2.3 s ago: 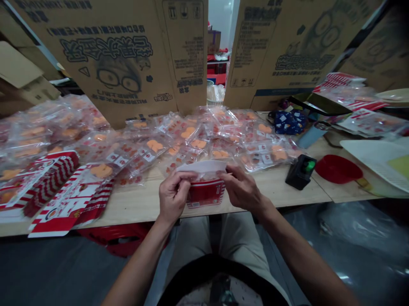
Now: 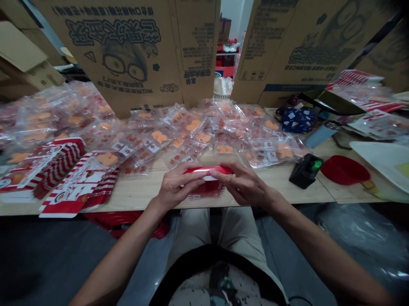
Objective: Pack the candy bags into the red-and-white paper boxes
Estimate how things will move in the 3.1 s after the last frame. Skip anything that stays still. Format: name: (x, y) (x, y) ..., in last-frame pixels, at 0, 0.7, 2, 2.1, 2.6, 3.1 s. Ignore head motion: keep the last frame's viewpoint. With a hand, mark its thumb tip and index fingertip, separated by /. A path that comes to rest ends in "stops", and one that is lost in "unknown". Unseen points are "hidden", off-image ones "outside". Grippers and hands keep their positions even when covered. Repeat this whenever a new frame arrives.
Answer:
red-and-white paper box: (207, 180) (206, 184) (236, 175) (236, 174) (236, 174) (239, 176)
left hand: (202, 185)/(208, 173) (197, 179)/(204, 172) (231, 163)/(230, 158) (232, 163)/(230, 158) (234, 167)/(231, 162) (234, 169)/(235, 167)
right hand: (228, 182)/(210, 176) (225, 178)/(215, 178) (319, 177)/(316, 170) (321, 177)/(320, 171) (313, 164)/(308, 167) (307, 169)/(306, 172)

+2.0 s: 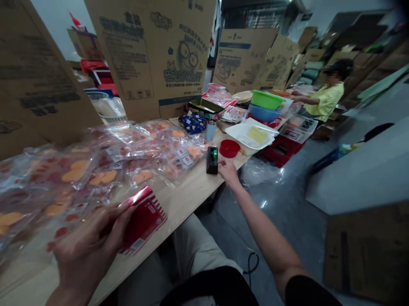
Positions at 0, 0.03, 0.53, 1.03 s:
left hand: (126, 213)/(124, 207) (127, 212)/(125, 207) (132, 215)/(128, 210) (132, 219)/(133, 214)
right hand: (217, 167)/(213, 163) (219, 166)/(216, 162) (212, 158)/(211, 161) (210, 164)/(212, 165)

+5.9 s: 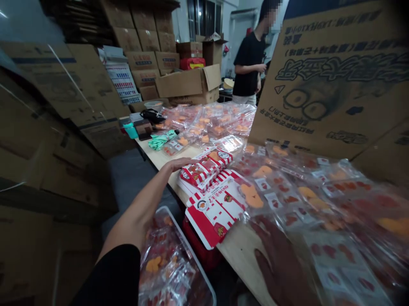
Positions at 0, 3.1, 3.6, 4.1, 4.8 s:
red-and-white paper box: (204, 167) hidden (185, 163) stops

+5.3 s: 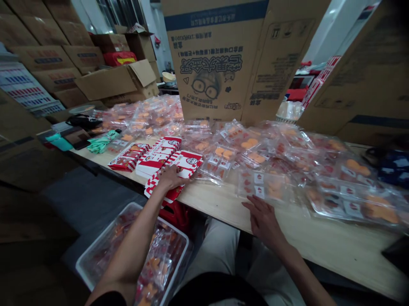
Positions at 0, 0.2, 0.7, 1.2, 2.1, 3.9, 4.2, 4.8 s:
red-and-white paper box: (175, 174) (175, 173) (219, 177) (238, 220) (254, 218) (255, 214) (258, 217) (250, 214)
left hand: (191, 181)/(178, 171) (186, 182)/(174, 164) (207, 172)/(207, 162) (249, 213)/(252, 195) (262, 201)/(260, 198) (268, 222)/(267, 209) (266, 222)/(268, 217) (265, 212)/(263, 215)
right hand: (255, 216)/(243, 205) (257, 219)/(244, 208) (273, 206)/(275, 184) (277, 218)/(270, 219) (281, 195)/(273, 189) (302, 197)/(290, 208) (314, 190)/(291, 198) (298, 183)/(277, 189)

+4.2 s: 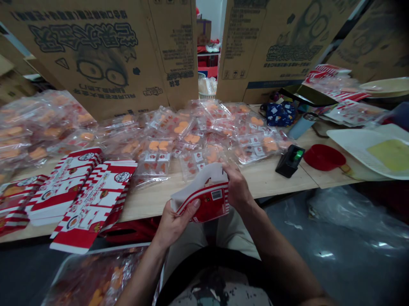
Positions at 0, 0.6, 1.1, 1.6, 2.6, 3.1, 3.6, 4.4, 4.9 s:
red-and-white paper box: (203, 196) (199, 196) (197, 184) (197, 213) (203, 237) (201, 239) (201, 239) stops
left hand: (198, 203)/(201, 196) (194, 194)/(197, 196) (182, 186)/(187, 185) (175, 190)/(167, 176) (183, 195)/(185, 192) (183, 194)/(190, 187) (183, 197)/(190, 190) (184, 194)/(191, 193) (185, 210)/(186, 199)
right hand: (220, 157)/(210, 171) (216, 154)/(206, 165) (217, 161)/(206, 173) (208, 183)/(206, 169) (214, 189)/(213, 193) (210, 191)/(198, 192) (208, 187)/(194, 186) (203, 195)/(206, 194) (210, 195)/(205, 194)

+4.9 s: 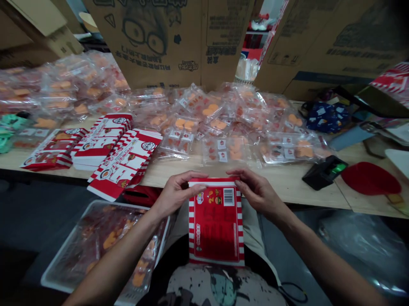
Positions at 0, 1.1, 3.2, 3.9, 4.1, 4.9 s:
red-and-white paper box: (216, 220) (235, 173) (248, 168) (256, 168) (243, 169) (267, 144)
left hand: (207, 188)/(208, 179) (225, 175)/(224, 173) (245, 178)/(253, 164) (258, 168)/(253, 172) (264, 165)/(249, 175) (265, 144)/(264, 135)
right hand: (235, 181)/(228, 179) (260, 179)/(252, 177) (251, 175)/(243, 162) (260, 179)/(253, 163) (259, 179)/(256, 167) (285, 147)/(281, 137)

